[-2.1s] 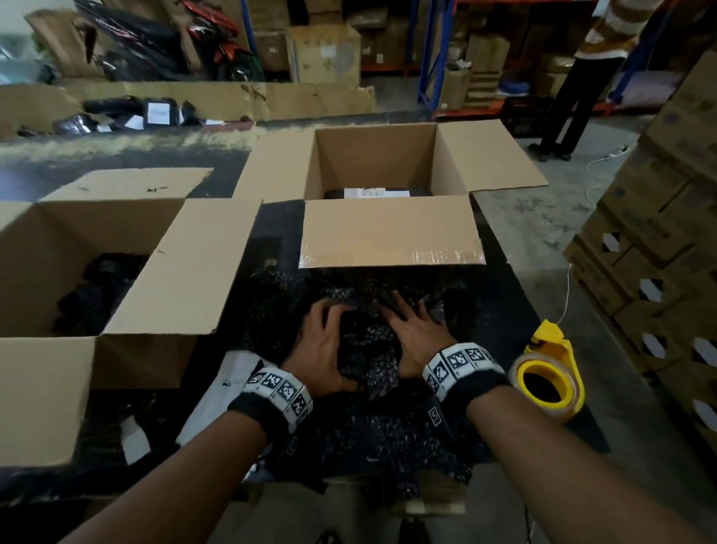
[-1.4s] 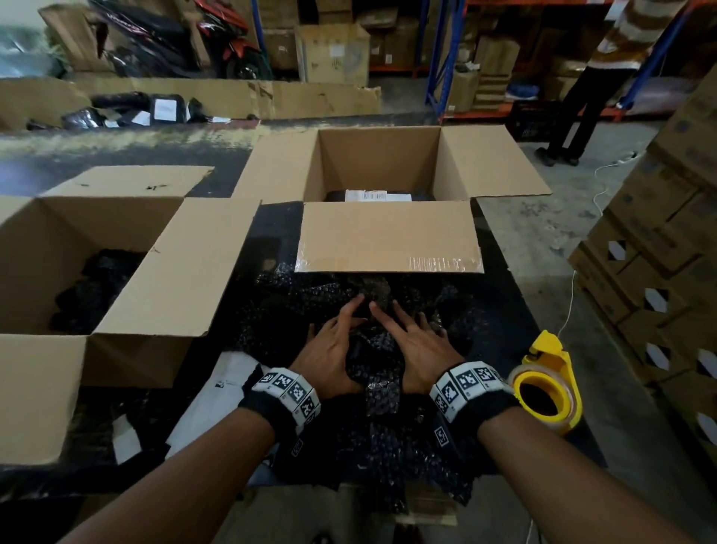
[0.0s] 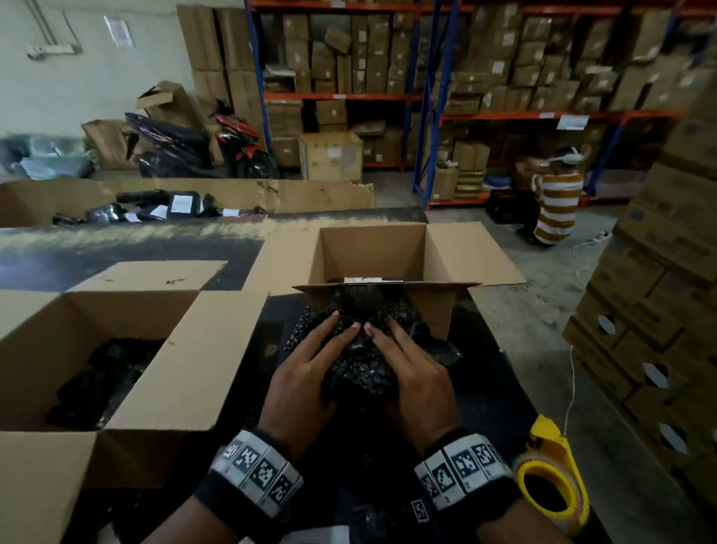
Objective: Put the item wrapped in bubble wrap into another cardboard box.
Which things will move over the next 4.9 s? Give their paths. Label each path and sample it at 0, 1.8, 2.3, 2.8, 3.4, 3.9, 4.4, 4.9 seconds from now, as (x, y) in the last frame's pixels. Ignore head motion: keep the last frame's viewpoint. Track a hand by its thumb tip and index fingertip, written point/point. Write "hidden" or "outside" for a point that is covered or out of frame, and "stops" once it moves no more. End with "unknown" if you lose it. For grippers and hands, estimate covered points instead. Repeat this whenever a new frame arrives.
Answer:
large black bubble wrap bundle: (361, 348) (379, 278) (373, 272) stops
small black bubble wrap bundle: hidden hidden (360, 431) (360, 431) (378, 459) (358, 430) (361, 425) (368, 426)
left hand: (343, 385)/(358, 325) (363, 284)/(358, 268) (374, 238)/(368, 213) (341, 358)/(340, 352) (375, 470)/(356, 418) (362, 432)/(333, 380) (357, 424)/(342, 392) (369, 439)/(352, 406)
right hand: (370, 377)/(372, 327) (394, 272)/(388, 260) (393, 254)/(393, 231) (426, 374)/(413, 364) (402, 530)/(409, 460) (373, 518)/(380, 408) (368, 504)/(370, 399) (367, 465)/(369, 413)

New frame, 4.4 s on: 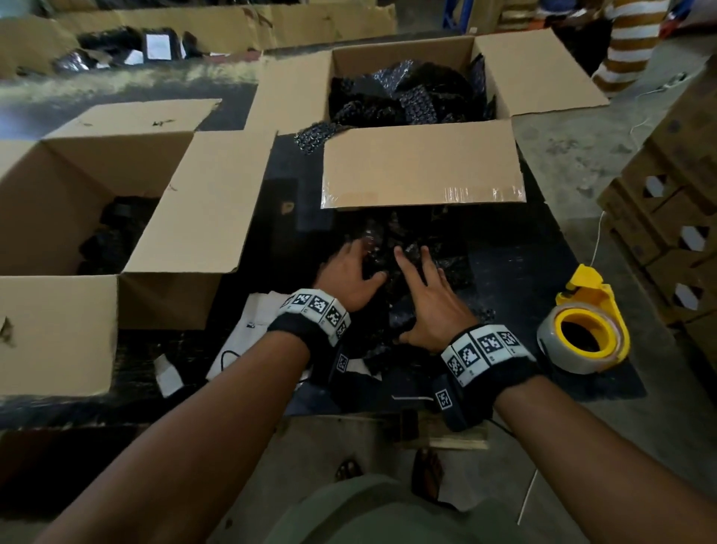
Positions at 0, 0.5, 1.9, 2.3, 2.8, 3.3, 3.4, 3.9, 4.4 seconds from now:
small black bubble wrap bundle: (389, 275) (396, 275) (410, 309) (423, 310) (423, 301) (427, 302) (427, 300) (420, 292) (412, 290)
left hand: (384, 274)/(367, 245) (398, 286)/(379, 257) (407, 356)/(405, 276) (408, 339)/(399, 290) (414, 338)/(402, 261) (408, 337)/(404, 284) (407, 337)/(405, 284) (416, 333)/(408, 288) (414, 293)/(405, 252)
right hand: (397, 342)/(399, 249) (395, 311)/(397, 265) (406, 345)/(406, 281) (456, 374)/(460, 290) (450, 334)/(441, 293) (467, 348)/(455, 301) (458, 321)/(448, 289) (439, 312)/(421, 236) (416, 327)/(415, 241)

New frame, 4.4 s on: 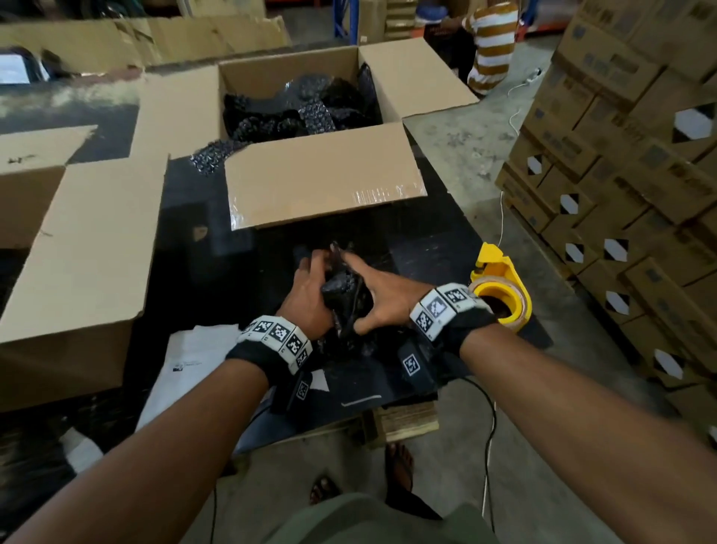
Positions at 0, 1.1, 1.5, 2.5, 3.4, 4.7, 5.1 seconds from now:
small black bubble wrap bundle: (344, 295) (332, 300) (320, 307) (386, 225) (360, 341) (409, 209) (389, 138)
left hand: (347, 298)/(331, 260) (338, 315)/(332, 280) (291, 313)/(300, 289) (316, 201)/(307, 160) (304, 178)/(298, 140) (305, 191)/(293, 133) (314, 192)/(299, 138)
right hand: (354, 331)/(339, 248) (315, 321)/(310, 265) (310, 350)/(301, 280) (367, 255)/(376, 243) (373, 350)/(352, 322) (403, 224)/(400, 193) (376, 162)/(377, 125)

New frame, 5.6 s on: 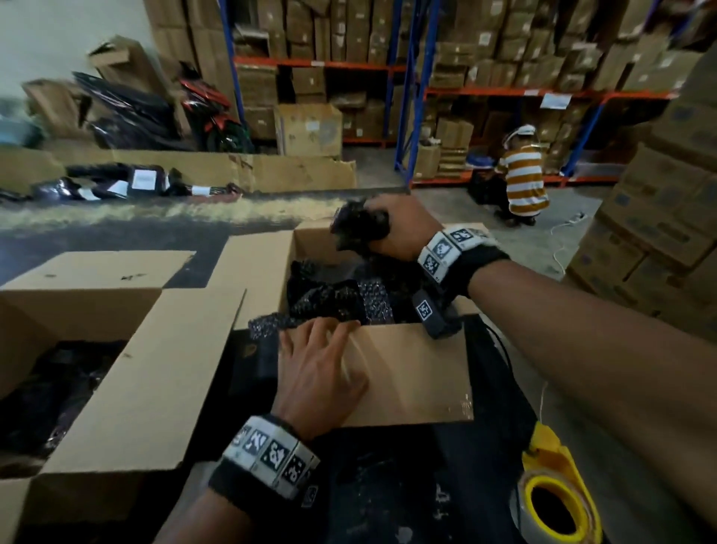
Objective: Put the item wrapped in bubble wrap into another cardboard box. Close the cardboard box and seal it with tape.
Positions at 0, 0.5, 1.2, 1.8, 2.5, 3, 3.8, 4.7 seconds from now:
small black bubble wrap bundle: (358, 224) (348, 291) (340, 286) (333, 281) hidden hidden hidden hidden
left hand: (365, 377)/(357, 324) (366, 388)/(358, 331) (367, 384)/(353, 335) (366, 381)/(357, 327) (358, 378)/(357, 324) (291, 347)/(263, 343) (263, 364)/(304, 328) (323, 315)/(300, 289)
right hand: (361, 245)/(366, 229) (356, 325)/(338, 282) (278, 327)/(297, 321) (364, 295)/(352, 279) (355, 255)/(348, 229) (493, 316)/(486, 346) (475, 366)/(437, 316) (424, 308)/(450, 279)

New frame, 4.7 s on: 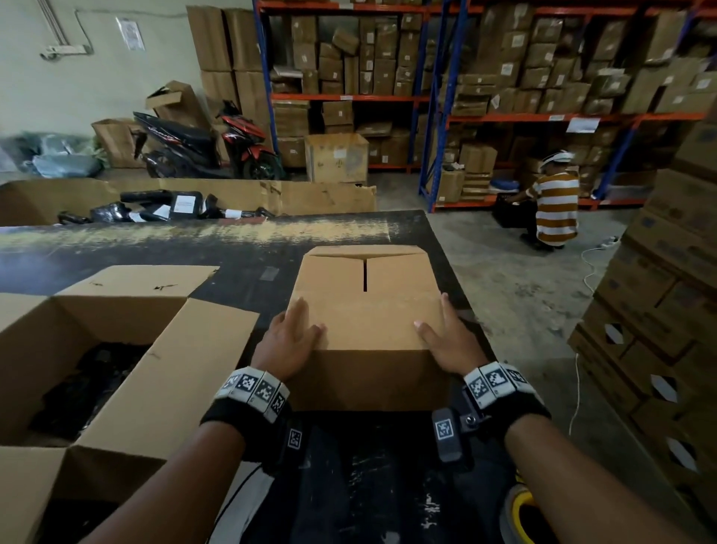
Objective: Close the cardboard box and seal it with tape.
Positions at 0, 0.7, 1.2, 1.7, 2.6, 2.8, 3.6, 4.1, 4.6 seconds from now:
brown cardboard box: (365, 325) (367, 364) (369, 365) (363, 365) (360, 363) (362, 365) (377, 368) (377, 369) (368, 363)
yellow tape dispenser with tape roll: (524, 516) (524, 516) (524, 516) (524, 516) (524, 516) (554, 517) (667, 521) (552, 353) (366, 300)
left hand: (322, 323)/(305, 299) (316, 387)/(296, 342) (318, 387)/(298, 339) (327, 381)/(305, 327) (392, 379)/(378, 337) (394, 378)/(378, 334) (398, 380)/(381, 334) (362, 373)/(344, 329) (330, 372)/(326, 324)
right hand: (417, 320)/(445, 293) (436, 280)/(452, 273) (423, 247)/(436, 247) (401, 388)/(417, 327) (572, 509)/(597, 490) (539, 514)/(555, 501) (605, 496)/(604, 464) (519, 330)/(515, 290) (363, 307)/(349, 274)

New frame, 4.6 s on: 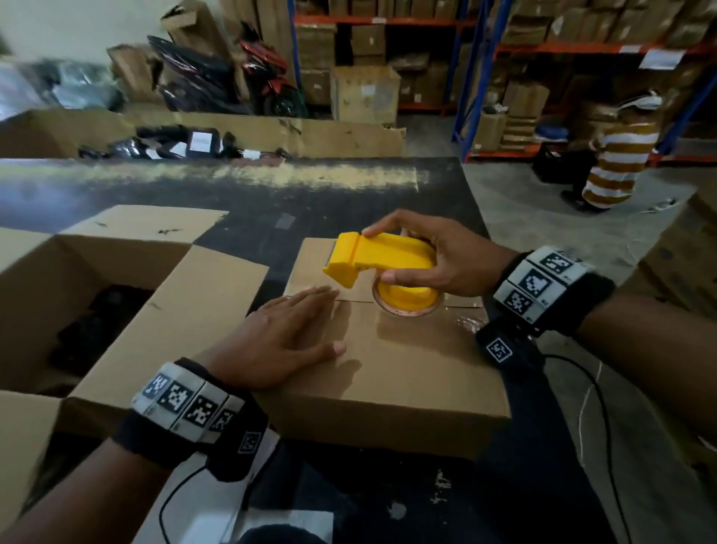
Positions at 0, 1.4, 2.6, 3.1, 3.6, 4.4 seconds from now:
brown cardboard box: (387, 337) (376, 328) (374, 324) (393, 325) (412, 333) (427, 338)
yellow tape dispenser with tape roll: (390, 267) (339, 262) (335, 264) (510, 270) (652, 306) (606, 329)
left hand: (341, 343)/(340, 287) (265, 282)/(264, 265) (305, 318)/(313, 272) (309, 320)/(318, 273) (310, 321)/(319, 271) (473, 365)/(505, 316)
right hand: (384, 272)/(370, 230) (354, 280)/(327, 246) (343, 283)/(317, 252) (509, 294)/(473, 245) (603, 334)/(554, 289) (559, 329)/(520, 302)

